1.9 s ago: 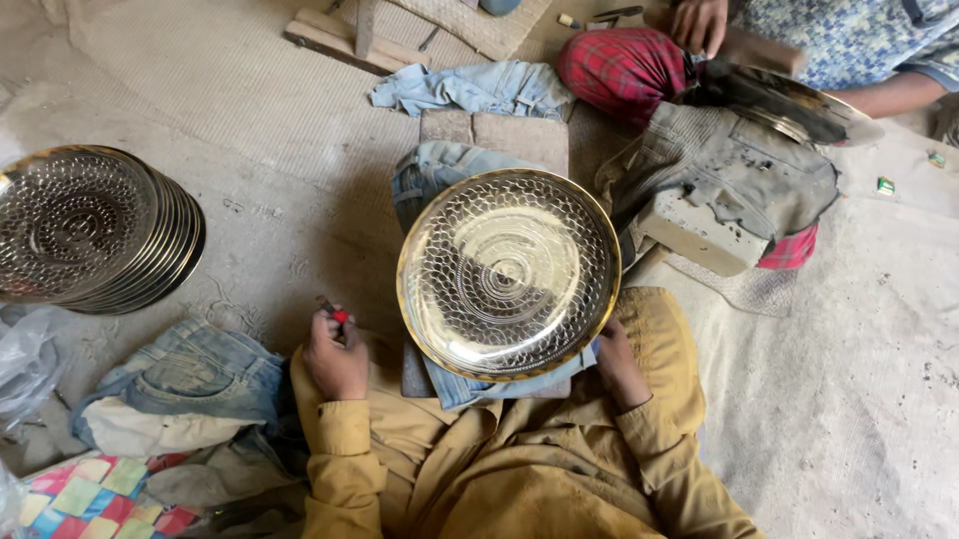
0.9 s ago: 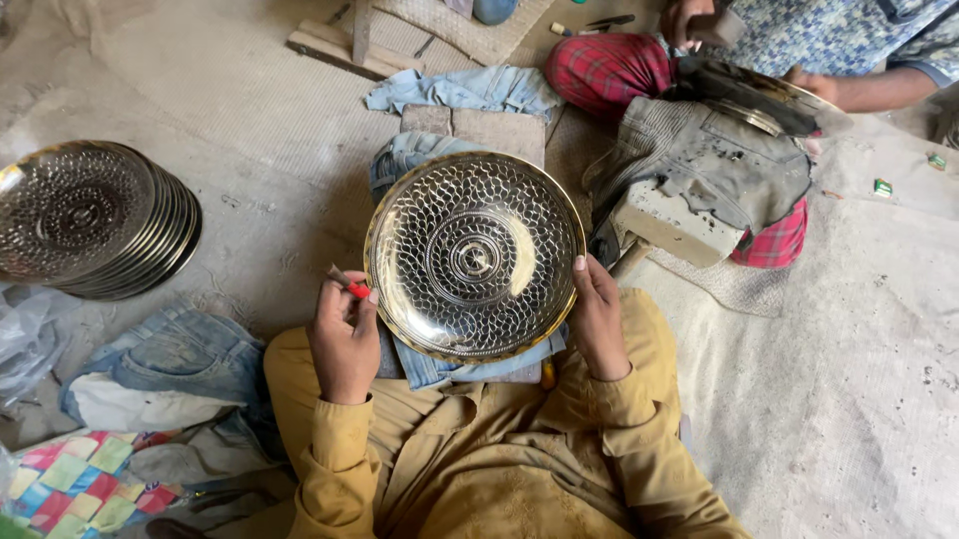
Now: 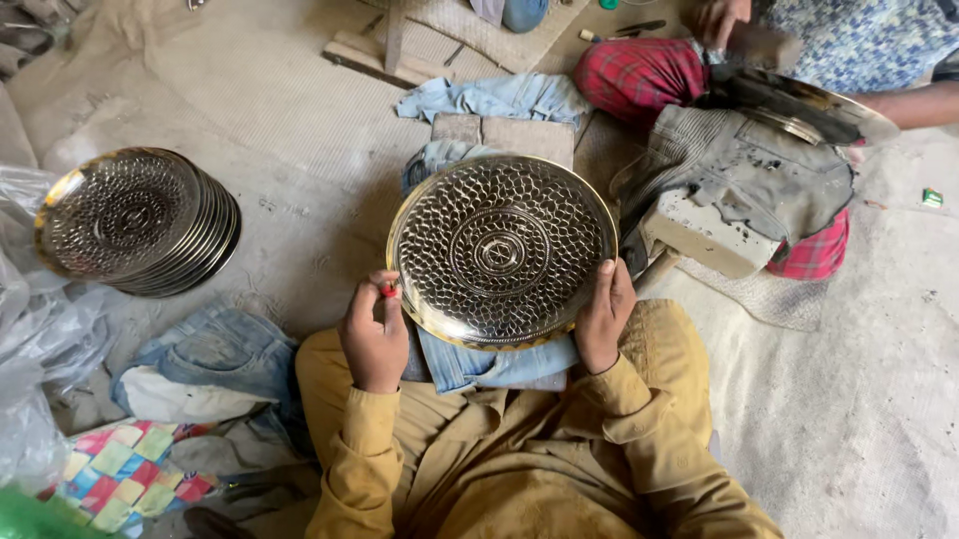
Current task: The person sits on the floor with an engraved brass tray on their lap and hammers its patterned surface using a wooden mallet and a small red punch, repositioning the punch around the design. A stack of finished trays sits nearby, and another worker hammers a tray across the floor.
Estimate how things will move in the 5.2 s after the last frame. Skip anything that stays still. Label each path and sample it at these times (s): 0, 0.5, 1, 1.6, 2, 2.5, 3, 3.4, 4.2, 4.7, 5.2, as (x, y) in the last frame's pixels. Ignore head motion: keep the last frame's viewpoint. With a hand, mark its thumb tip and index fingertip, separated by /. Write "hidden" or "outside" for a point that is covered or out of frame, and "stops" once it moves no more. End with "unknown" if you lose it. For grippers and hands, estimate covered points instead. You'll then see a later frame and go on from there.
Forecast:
wooden mallet with yellow handle: hidden hidden hidden (713, 305) (505, 297) (461, 320) (459, 322) (452, 312) (457, 295) (471, 287) (491, 280)
small metal punch with red band: (388, 290) (372, 321) (387, 315) (405, 321) (401, 320) (405, 344) hidden hidden (409, 318) (410, 308) (416, 301)
left hand: (391, 293)/(392, 276) (383, 319)/(374, 312) (411, 316)/(390, 306) (419, 321)/(397, 312) (419, 320)/(395, 307) (416, 333)/(404, 320) (418, 333)/(402, 311) (418, 326)/(406, 315) (423, 319)/(409, 308) (426, 317)/(409, 307) (431, 312)/(416, 292)
right hand: (609, 259)/(594, 279) (587, 294)/(588, 280) (539, 306)/(538, 284) (653, 361)/(669, 325) (562, 366)/(557, 295) (519, 366)/(504, 323) (513, 364)/(500, 324) (508, 358)/(500, 319) (514, 345)/(506, 306) (515, 330)/(516, 295) (527, 309)/(530, 277)

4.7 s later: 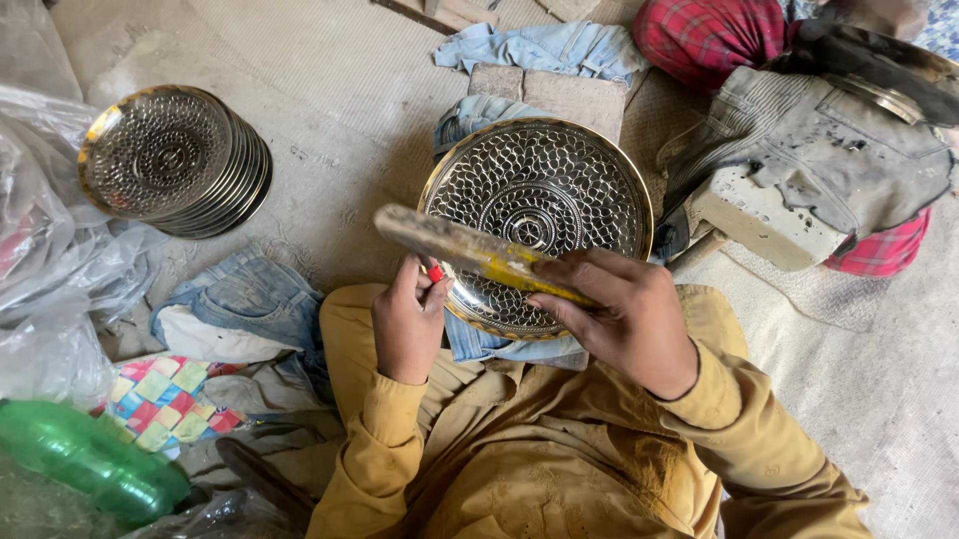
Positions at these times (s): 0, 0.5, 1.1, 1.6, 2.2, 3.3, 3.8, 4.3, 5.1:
wooden mallet with yellow handle: (494, 259) (516, 252) (526, 233) (537, 244) (544, 235) (533, 282) stops
small metal punch with red band: (433, 271) (439, 265) (445, 259) (453, 263) (459, 264) (432, 317) (442, 323) (439, 322) (446, 312)
left hand: (448, 282)/(432, 270) (454, 277)/(439, 256) (461, 279)/(444, 266) (465, 284)/(454, 265) (468, 289)/(457, 273) (454, 316)/(434, 311) (455, 321)/(444, 310) (454, 320)/(441, 313) (464, 313)/(447, 309)
right hand: (537, 307)/(541, 271) (551, 285)/(558, 252) (565, 267)/(571, 236) (576, 269)/(579, 245) (585, 264)/(588, 239) (576, 322)/(562, 273) (571, 300)/(509, 259) (565, 301)/(502, 258) (552, 297)/(495, 255)

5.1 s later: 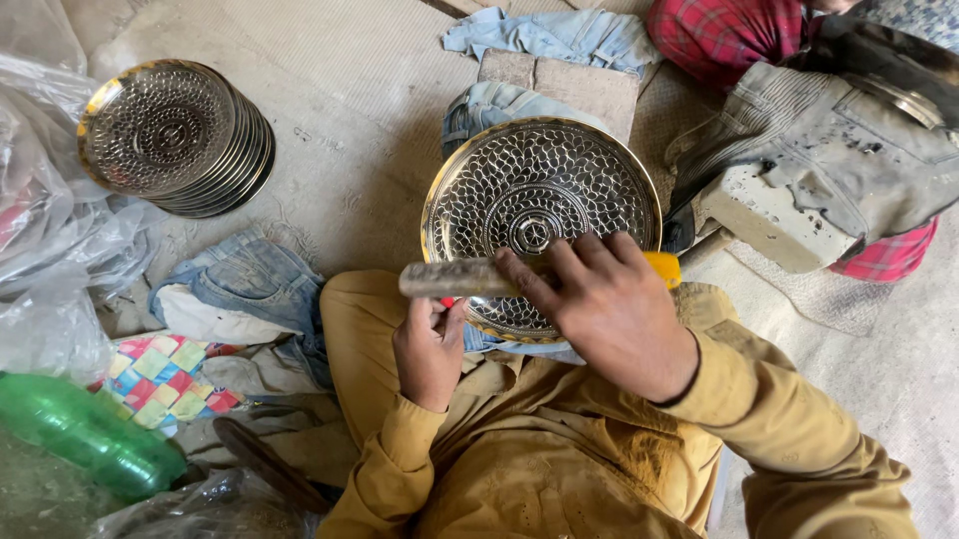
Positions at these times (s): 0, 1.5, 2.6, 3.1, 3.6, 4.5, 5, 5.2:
wooden mallet with yellow handle: (536, 275) (538, 228) (553, 211) (566, 240) (578, 273) (532, 270) (533, 268) (534, 262)
small metal punch with red band: (447, 301) (460, 280) (478, 280) (414, 256) (422, 290) (434, 301) (438, 296) (438, 290)
left hand: (465, 303)/(448, 298) (479, 297)/(464, 280) (492, 299)/(483, 288) (424, 265)/(418, 244) (440, 296)/(421, 277) (448, 299)/(435, 288) stops
right hand: (555, 291)/(500, 247) (578, 250)/(519, 209) (600, 242)/(559, 217) (595, 282)/(589, 225) (608, 310)/(606, 267) (541, 281)/(496, 236) (544, 279)/(498, 234) (545, 273)/(498, 228)

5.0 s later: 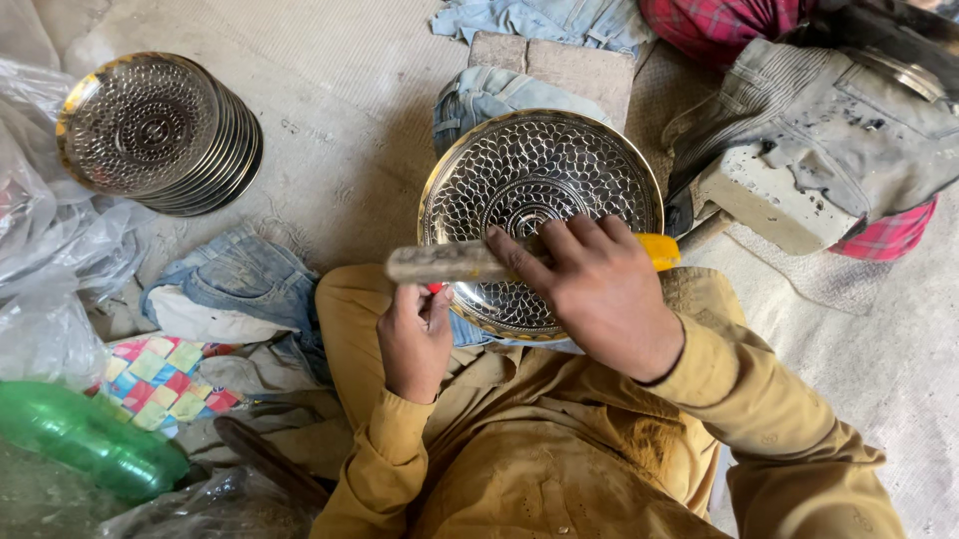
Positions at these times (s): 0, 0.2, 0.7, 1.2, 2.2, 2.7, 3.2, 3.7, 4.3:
wooden mallet with yellow handle: (530, 259) (531, 253) (515, 225) (544, 223) (552, 202) (559, 220) (570, 228) (875, 346) (775, 355)
small metal punch with red band: (435, 289) (434, 283) (438, 273) (450, 265) (464, 260) (474, 262) (484, 263) (344, 331) hidden
left hand: (450, 290)/(433, 287) (451, 290)/(433, 285) (454, 284)/(441, 270) (465, 280)/(452, 268) (478, 281)/(466, 265) (485, 283)/(475, 271) (499, 283)/(486, 271) (352, 314)/(347, 308) (384, 359)/(379, 348)
right hand: (542, 269)/(493, 225) (543, 263)/(493, 219) (550, 239)/(500, 199) (568, 236)/(514, 188) (581, 219)/(542, 182) (591, 220)/(552, 197) (595, 232)/(551, 198) (843, 345)/(850, 348) (729, 369)/(730, 374)

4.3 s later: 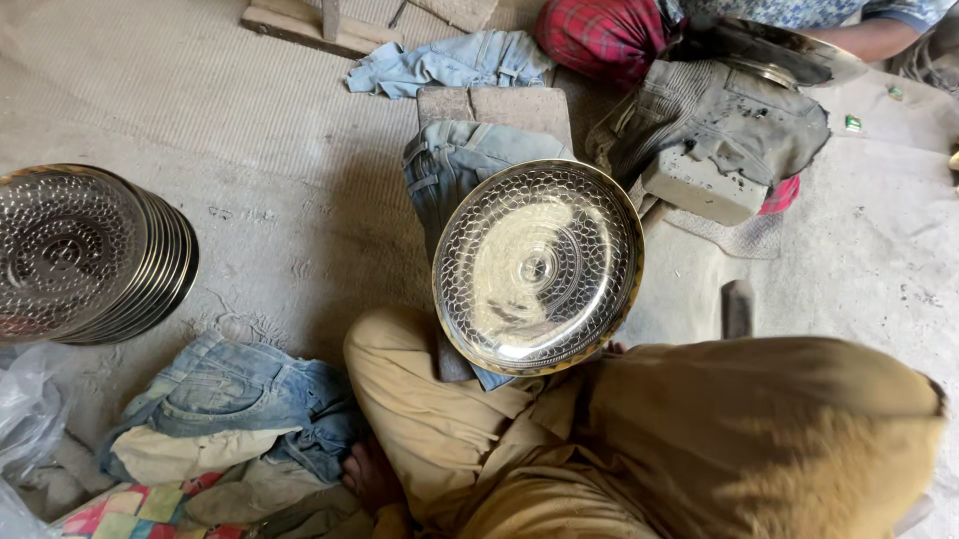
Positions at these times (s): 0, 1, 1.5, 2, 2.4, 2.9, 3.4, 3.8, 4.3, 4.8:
engraved brass tray with gold rim: (536, 266) (549, 312) (536, 295) (518, 277) (527, 269) (503, 277) stops
wooden mallet with yellow handle: (736, 311) (538, 277) (527, 243) (518, 221) (515, 278) (495, 317) (526, 306) (517, 307) (520, 305) (507, 309)
small metal punch with red band: hidden hidden hidden hidden (416, 408) (453, 396) (458, 393) (456, 386) stops
left hand: (383, 428)/(373, 419) (384, 445)/(369, 434) (383, 426)/(365, 414) (358, 386)/(358, 400) (425, 393)/(413, 388) (471, 384)/(448, 390) (468, 382)/(454, 380) (471, 376)/(451, 379) (474, 373)/(459, 380) (474, 374)/(459, 381)
right hand: (704, 334)/(704, 339) (587, 306)/(551, 280) (571, 278)/(546, 247) (572, 285)/(559, 252) (586, 293)/(553, 264) (564, 282)/(512, 272) (548, 285)/(515, 281) (536, 286)/(503, 279) (542, 282)/(503, 277) (533, 276)/(504, 269)

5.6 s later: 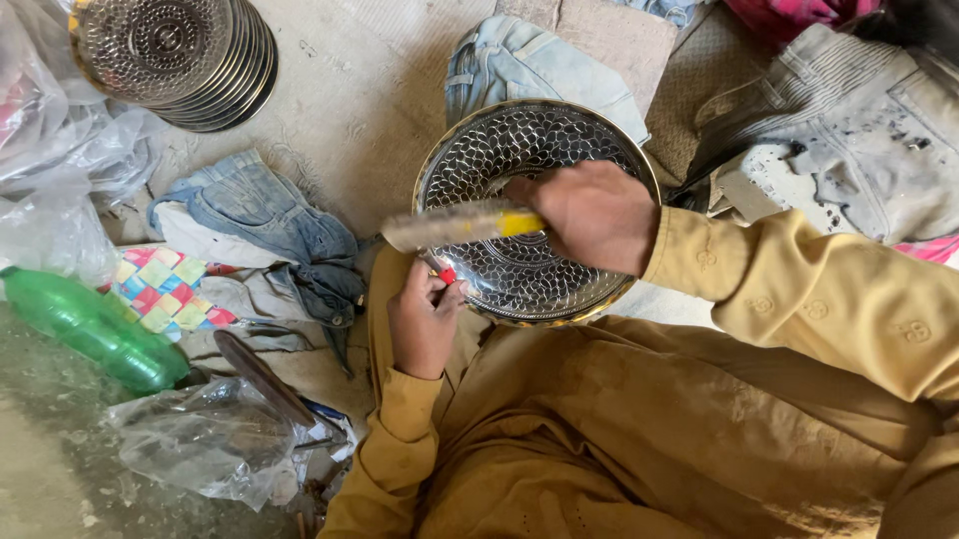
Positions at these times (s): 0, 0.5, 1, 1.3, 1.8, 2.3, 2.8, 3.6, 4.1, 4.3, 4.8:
engraved brass tray with gold rim: (535, 213) (536, 224) (529, 214) (520, 177) (531, 188) stops
wooden mallet with yellow handle: (506, 223) (518, 145) (556, 80) (573, 100) (572, 132) (493, 189) (523, 187) (539, 173) (544, 190) (542, 186) (542, 195)
small metal punch with red band: (442, 271) (418, 276) (414, 260) (406, 230) (407, 256) (431, 241) (442, 230) (454, 228) (462, 230) (462, 230) (459, 237)
left hand: (462, 281)/(448, 273) (446, 284)/(429, 273) (423, 268)/(418, 250) (412, 236)/(410, 220) (415, 251)/(408, 244) (446, 252)/(426, 229) (458, 243)/(445, 220) (466, 245)/(455, 228) (472, 250)/(461, 238) (473, 251)/(466, 236) (473, 258)/(458, 247)
right hand: (562, 220)/(530, 211) (599, 165)/(581, 125) (607, 135)/(612, 107) (616, 112)/(629, 95) (635, 148)/(643, 127) (566, 218)/(514, 158) (588, 201)/(517, 153) (589, 190)/(531, 138) (608, 199)/(550, 157) (609, 197)/(545, 149) (600, 202)/(537, 159)

